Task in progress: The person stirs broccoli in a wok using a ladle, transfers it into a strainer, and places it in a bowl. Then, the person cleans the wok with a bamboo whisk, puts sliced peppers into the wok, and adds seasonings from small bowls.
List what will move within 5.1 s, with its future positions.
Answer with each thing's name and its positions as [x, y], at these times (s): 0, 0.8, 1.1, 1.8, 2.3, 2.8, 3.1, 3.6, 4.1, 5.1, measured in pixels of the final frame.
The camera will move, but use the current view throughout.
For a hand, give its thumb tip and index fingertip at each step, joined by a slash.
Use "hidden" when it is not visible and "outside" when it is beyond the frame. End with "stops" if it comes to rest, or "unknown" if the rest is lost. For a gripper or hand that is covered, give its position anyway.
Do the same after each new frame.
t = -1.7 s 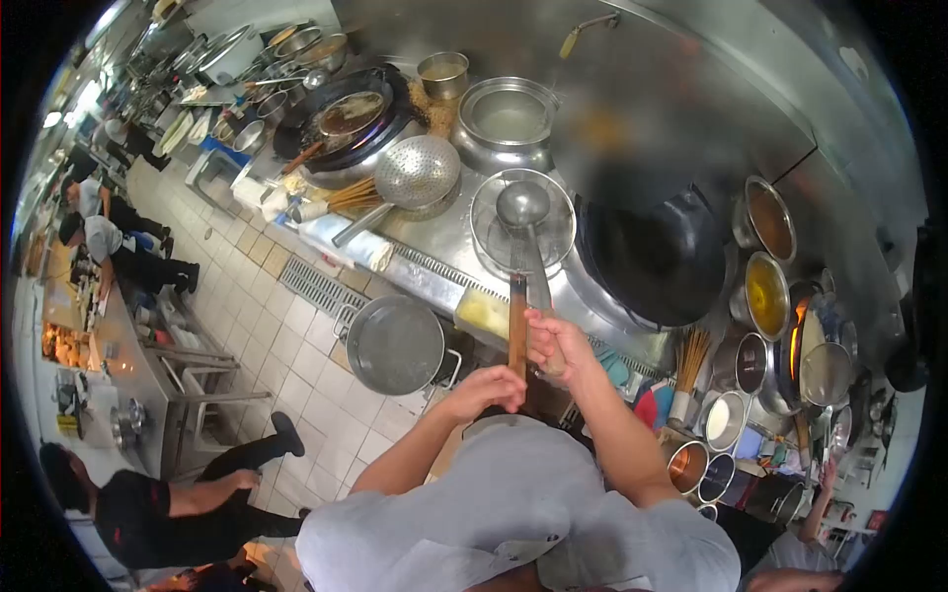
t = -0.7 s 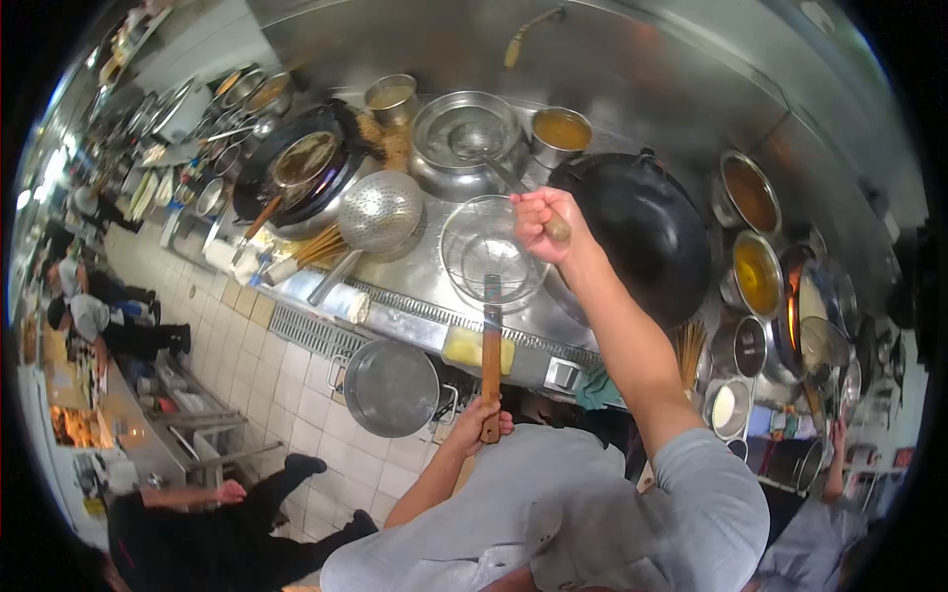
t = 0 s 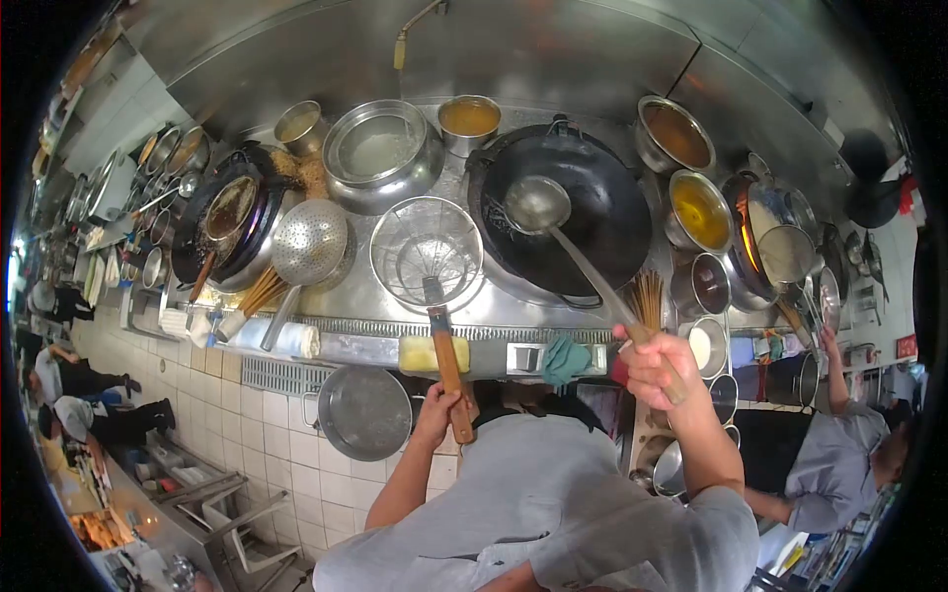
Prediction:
long-handled steel ladle: [575, 258] [534, 192] [411, 164] [403, 189] [549, 262] [687, 307] [748, 235] [505, 337] [471, 346] [458, 361]
left hand: [457, 393]/[453, 385] [469, 416]/[472, 410] [459, 425]/[464, 421] [447, 427]/[456, 421] [460, 413]/[468, 411] [459, 438]/[472, 437] [453, 491]/[455, 488] [419, 516]/[415, 513] [374, 498]/[377, 500] [426, 526]/[426, 523]
right hand: [647, 343]/[628, 330] [590, 314]/[590, 273] [440, 222]/[444, 212] [429, 219]/[422, 219] [616, 340]/[588, 326] [702, 386]/[696, 365] [748, 359]/[768, 321] [537, 440]/[539, 415] [503, 440]/[513, 435] unknown

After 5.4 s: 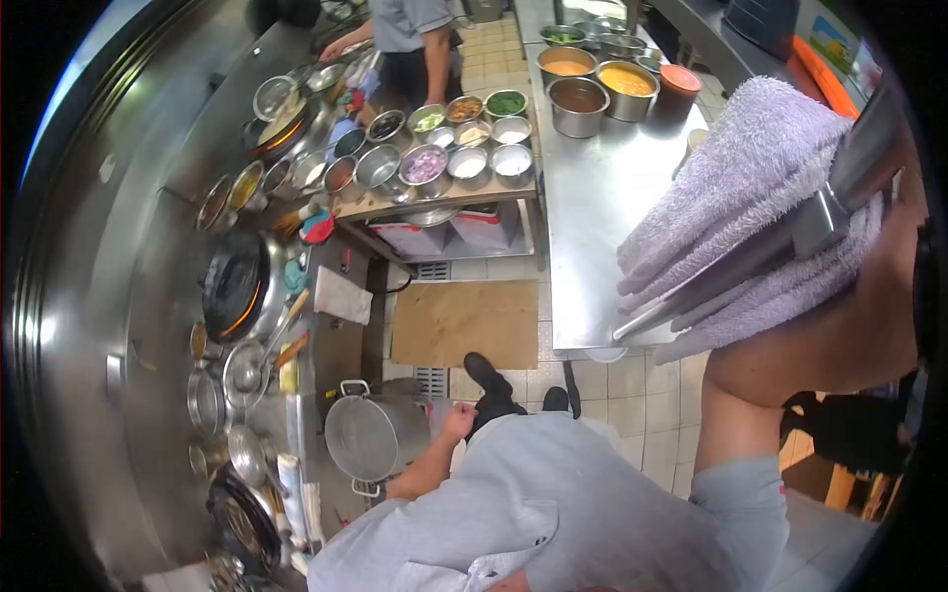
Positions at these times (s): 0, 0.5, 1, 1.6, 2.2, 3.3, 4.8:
left hand: [474, 410]/[470, 412] [477, 432]/[474, 435] [480, 428]/[476, 430] [474, 432]/[469, 431] [476, 438]/[472, 440] [478, 436]/[473, 436] [482, 433]/[477, 433]

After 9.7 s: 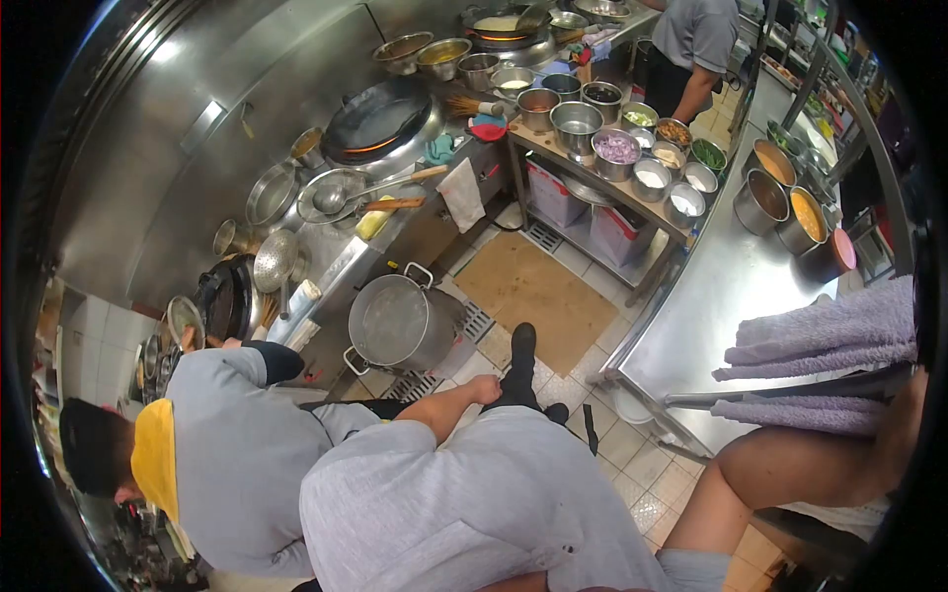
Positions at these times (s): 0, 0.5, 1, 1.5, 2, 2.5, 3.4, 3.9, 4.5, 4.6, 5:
left hand: [499, 391]/[493, 393] [498, 391]/[492, 393] [497, 392]/[490, 393] [497, 391]/[490, 393] [498, 391]/[489, 394] [499, 391]/[491, 391] [500, 390]/[494, 389] [499, 390]/[492, 390] [589, 334]/[585, 342] [663, 307]/[662, 313] [758, 269]/[752, 275]

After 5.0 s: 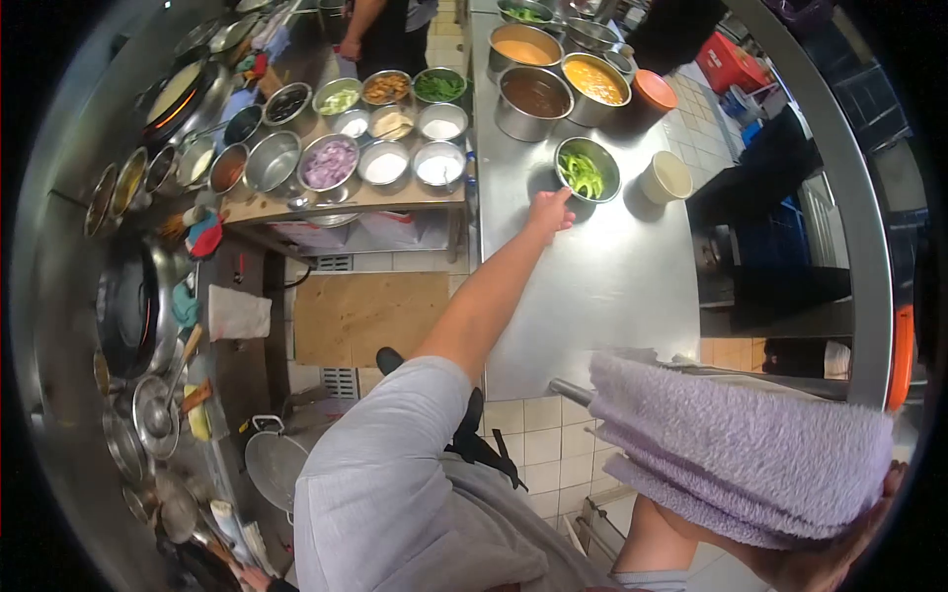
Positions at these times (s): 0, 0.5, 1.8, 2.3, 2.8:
small steel bowl: [587, 170] [593, 169] hidden hidden [360, 216]
sliced green peppers: [582, 175] [591, 173] hidden [132, 301] [132, 301]
right hand: [852, 450]/[887, 417] [841, 476]/[881, 439] unknown

